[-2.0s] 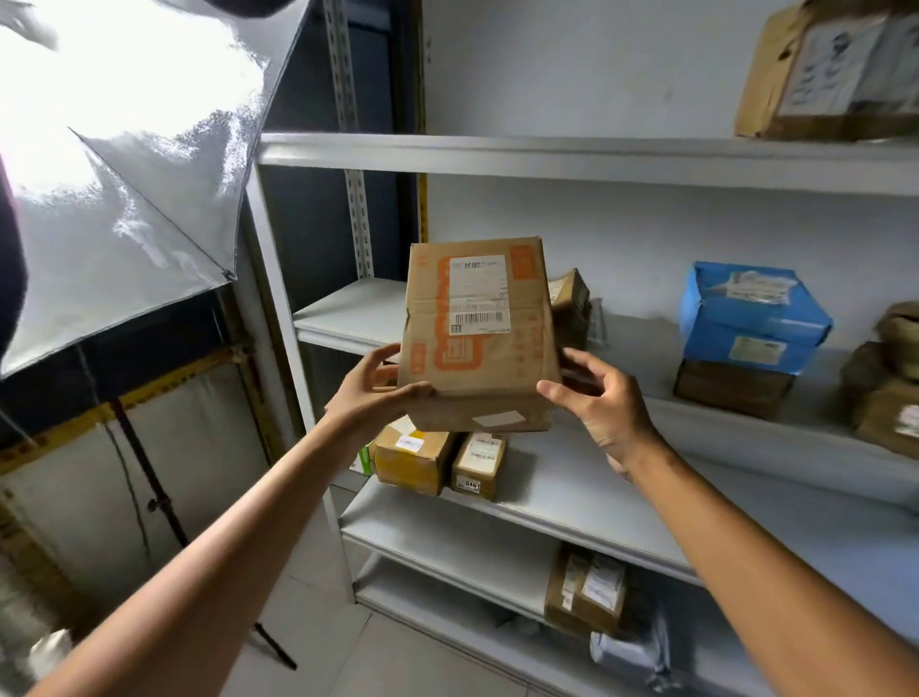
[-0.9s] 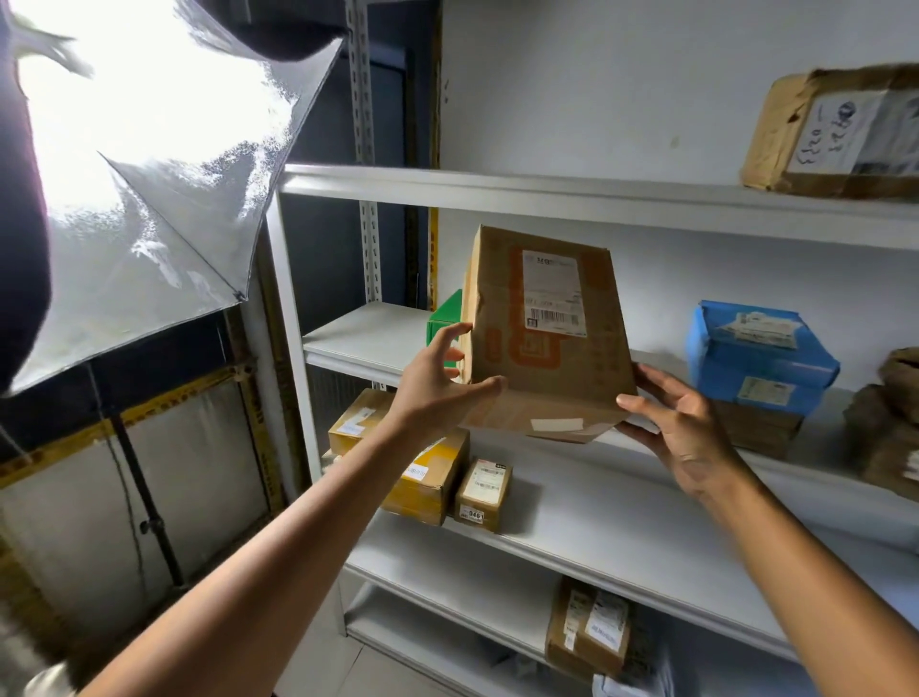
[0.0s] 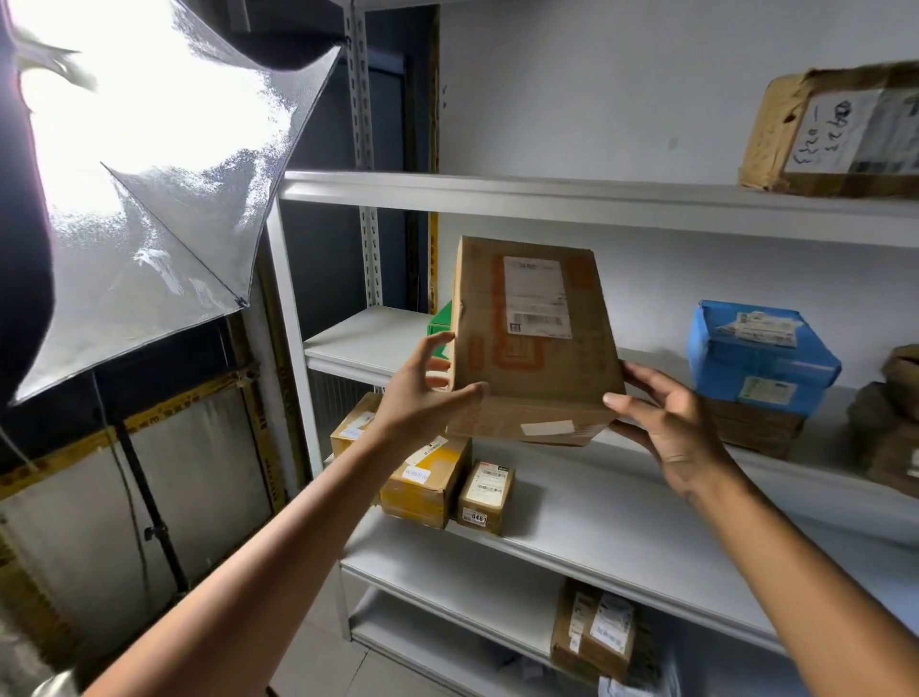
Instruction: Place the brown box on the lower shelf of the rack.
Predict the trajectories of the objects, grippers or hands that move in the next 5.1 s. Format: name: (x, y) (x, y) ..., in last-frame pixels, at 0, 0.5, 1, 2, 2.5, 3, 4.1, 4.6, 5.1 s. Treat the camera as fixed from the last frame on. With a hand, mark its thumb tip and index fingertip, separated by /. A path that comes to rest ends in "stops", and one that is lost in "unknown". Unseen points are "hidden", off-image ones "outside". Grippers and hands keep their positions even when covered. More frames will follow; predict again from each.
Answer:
large brown box with orange print: (533, 339) (481, 329) (452, 330) (404, 465) (535, 534) (697, 569) (851, 603) (861, 595) (861, 595)
left hand: (485, 384)/(455, 334) (443, 398)/(418, 348) (406, 393)/(386, 347) (371, 539)/(348, 485) (543, 589)/(506, 538) (676, 581)/(659, 541) (842, 598)/(819, 564) (758, 586)/(750, 565) (543, 543)/(535, 521)
right hand: (605, 393)/(615, 359) (548, 391)/(567, 358) (512, 388)/(533, 354) (478, 524)/(488, 479) (621, 594)/(627, 556) (774, 618)/(790, 589) outside (900, 617)/(891, 590) (671, 536)/(663, 509)

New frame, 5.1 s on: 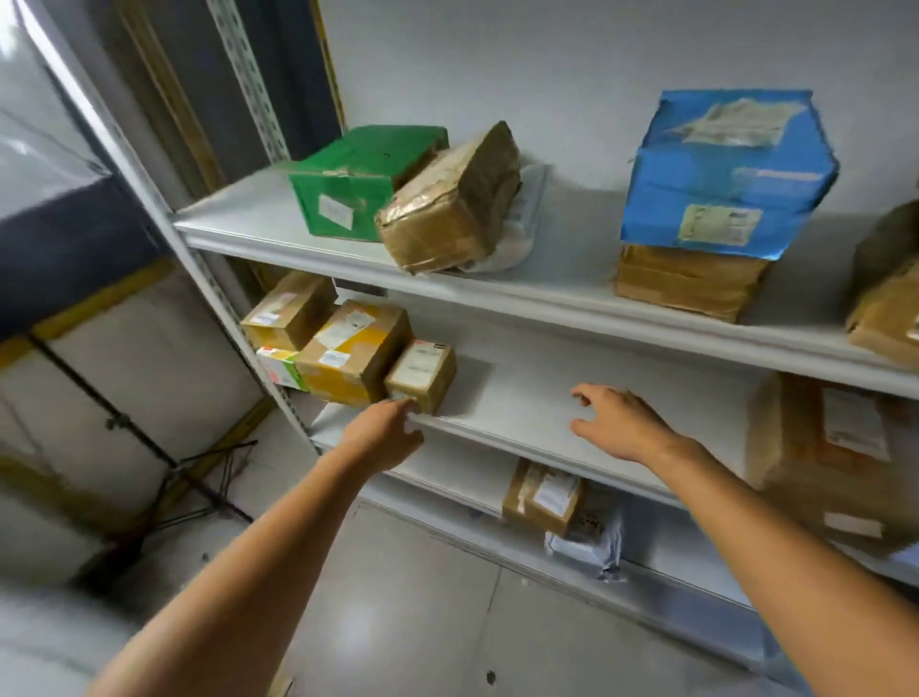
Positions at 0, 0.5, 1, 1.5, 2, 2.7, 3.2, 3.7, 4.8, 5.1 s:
small brown box with white barcode label: (421, 375) (421, 375) (421, 375) (420, 375) (427, 381) (425, 381) (428, 384) (452, 407) (424, 409) (424, 406)
left hand: (421, 432)/(421, 407) (326, 393)/(329, 376) (323, 381)/(323, 371) (389, 392)/(378, 371) (399, 385)/(391, 386) (395, 393)/(390, 377) (388, 411)/(390, 373) (420, 443)/(406, 392) (383, 451)/(384, 407) (385, 444)/(386, 402)
right hand: (571, 420)/(574, 388) (428, 400)/(440, 380) (399, 375)/(408, 359) (418, 380)/(430, 365) (432, 390)/(442, 367) (427, 397)/(443, 371) (428, 412)/(452, 378) (471, 450)/(488, 409) (424, 452)/(458, 400) (434, 448)/(464, 399)

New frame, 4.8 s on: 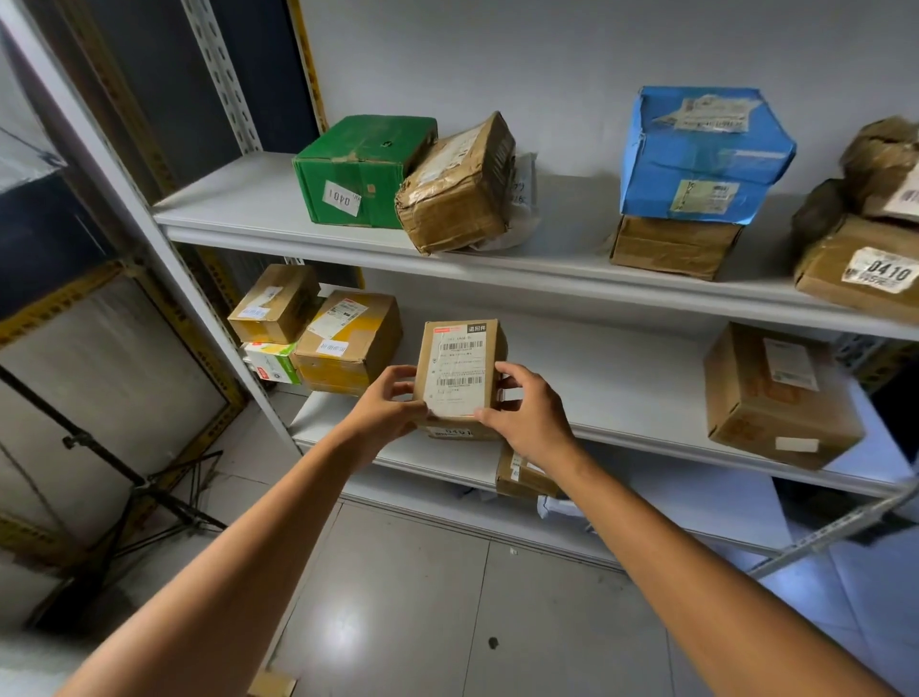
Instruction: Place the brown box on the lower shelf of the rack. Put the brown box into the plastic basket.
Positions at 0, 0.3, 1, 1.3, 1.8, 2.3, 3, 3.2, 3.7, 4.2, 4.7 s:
small brown box with white barcode label: (461, 377) (460, 374) (585, 379) (705, 389) (813, 390) (811, 385) stops
brown box with yellow tape: (346, 339) (346, 339) (346, 339) (346, 339) (346, 339) (346, 339) (346, 339) (346, 339) (346, 339) (346, 339) (360, 352)
left hand: (433, 415)/(426, 377) (433, 409)/(425, 372) (564, 400)/(550, 363) (694, 405)/(675, 369) (794, 407)/(779, 374) (803, 390)/(792, 359) (695, 402)/(692, 385) (601, 398)/(598, 380) (350, 390)/(348, 379) (295, 358)/(286, 352) (317, 344)/(300, 334)
right hand: (473, 412)/(496, 363) (479, 408)/(498, 363) (604, 418)/(619, 377) (734, 425)/(754, 386) (854, 420)/(868, 393) (851, 403)/(863, 381) (798, 427)/(812, 429) (715, 418)/(724, 405) (465, 386)/(476, 371) (370, 347)/(382, 337) (355, 352)/(372, 336)

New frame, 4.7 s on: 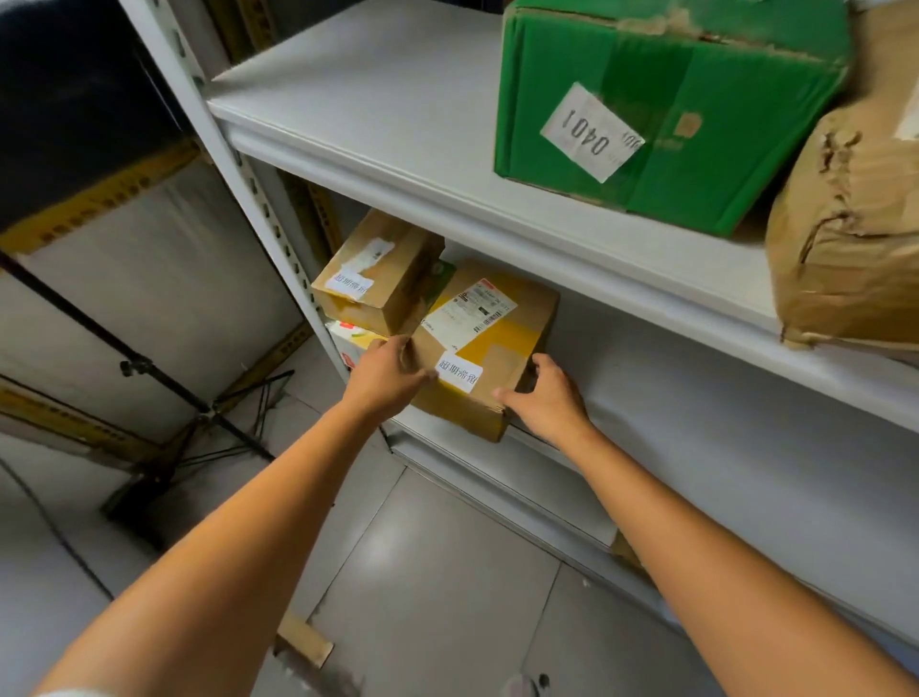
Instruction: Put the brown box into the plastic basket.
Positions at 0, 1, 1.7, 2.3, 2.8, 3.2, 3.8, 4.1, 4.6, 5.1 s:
brown box with yellow tape: (478, 345) (483, 359) (489, 373) (558, 459) (796, 579) outside hidden hidden hidden hidden
left hand: (438, 368)/(413, 336) (441, 380)/(428, 336) (446, 408)/(434, 358) (506, 522)/(503, 447) outside/(806, 604) outside unknown
right hand: (494, 394)/(520, 364) (508, 400)/(542, 356) (519, 413)/(550, 364) (592, 554)/(642, 491) outside outside unknown

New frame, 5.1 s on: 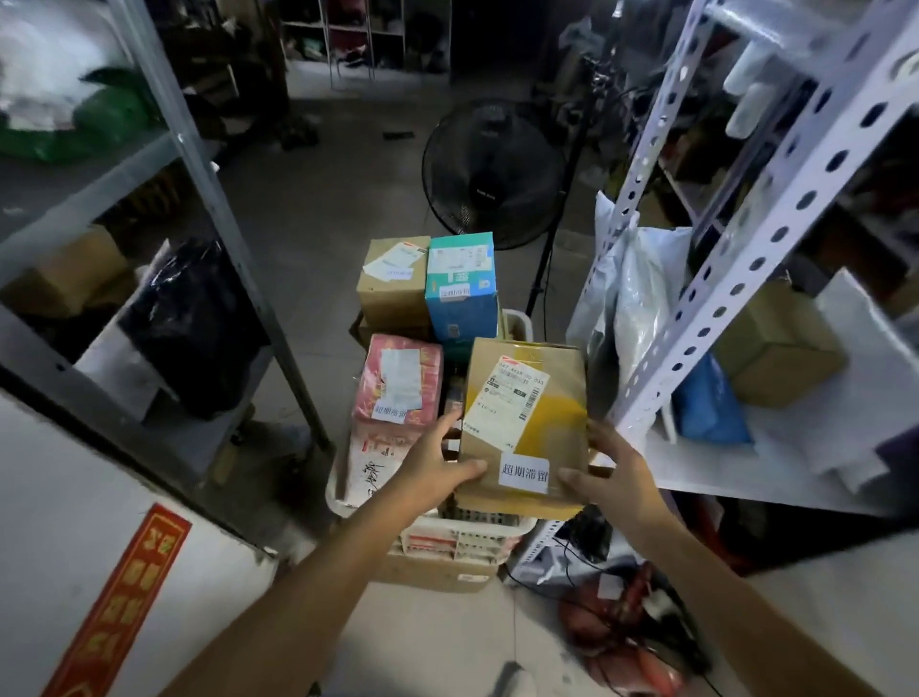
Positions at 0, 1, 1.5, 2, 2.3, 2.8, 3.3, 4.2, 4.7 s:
brown box with yellow tape: (523, 427) (483, 397) (491, 403) (493, 408) (495, 410) (488, 413) (499, 422) (475, 415) (483, 410)
left hand: (485, 463)/(460, 407) (457, 438)/(447, 398) (466, 444)/(446, 406) (461, 443)/(442, 410) (466, 443)/(445, 413) (461, 441)/(441, 410) (468, 448)/(452, 415) (447, 446)/(433, 417) (452, 445)/(438, 415)
right hand: (561, 476)/(578, 425) (518, 431)/(524, 395) (523, 440)/(532, 402) (515, 442)/(536, 406) (516, 444)/(539, 412) (511, 450)/(532, 421) (517, 463)/(537, 429) (500, 449)/(519, 416) (509, 447)/(527, 410)

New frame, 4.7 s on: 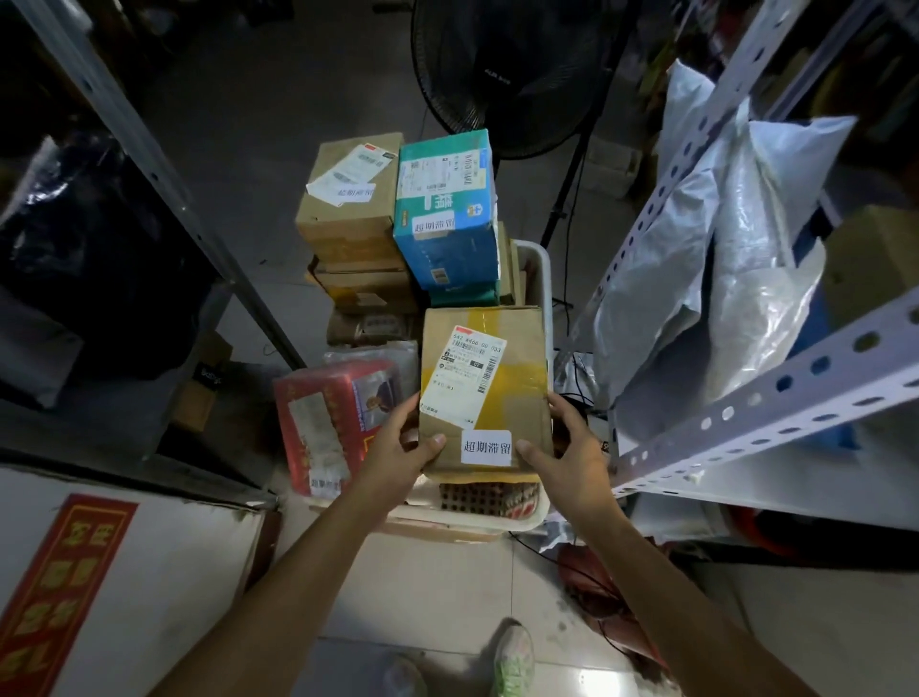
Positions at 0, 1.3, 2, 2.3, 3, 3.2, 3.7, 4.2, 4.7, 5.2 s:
brown box with yellow tape: (485, 392) (464, 431) (465, 449) (465, 449) (465, 449) hidden hidden hidden hidden hidden
left hand: (442, 441)/(425, 395) (427, 482)/(417, 429) (403, 425)/(405, 399) (332, 404)/(325, 372) outside unknown
right hand: (519, 445)/(545, 393) (501, 480)/(516, 427) (510, 418)/(518, 399) (479, 389)/(479, 348) outside unknown

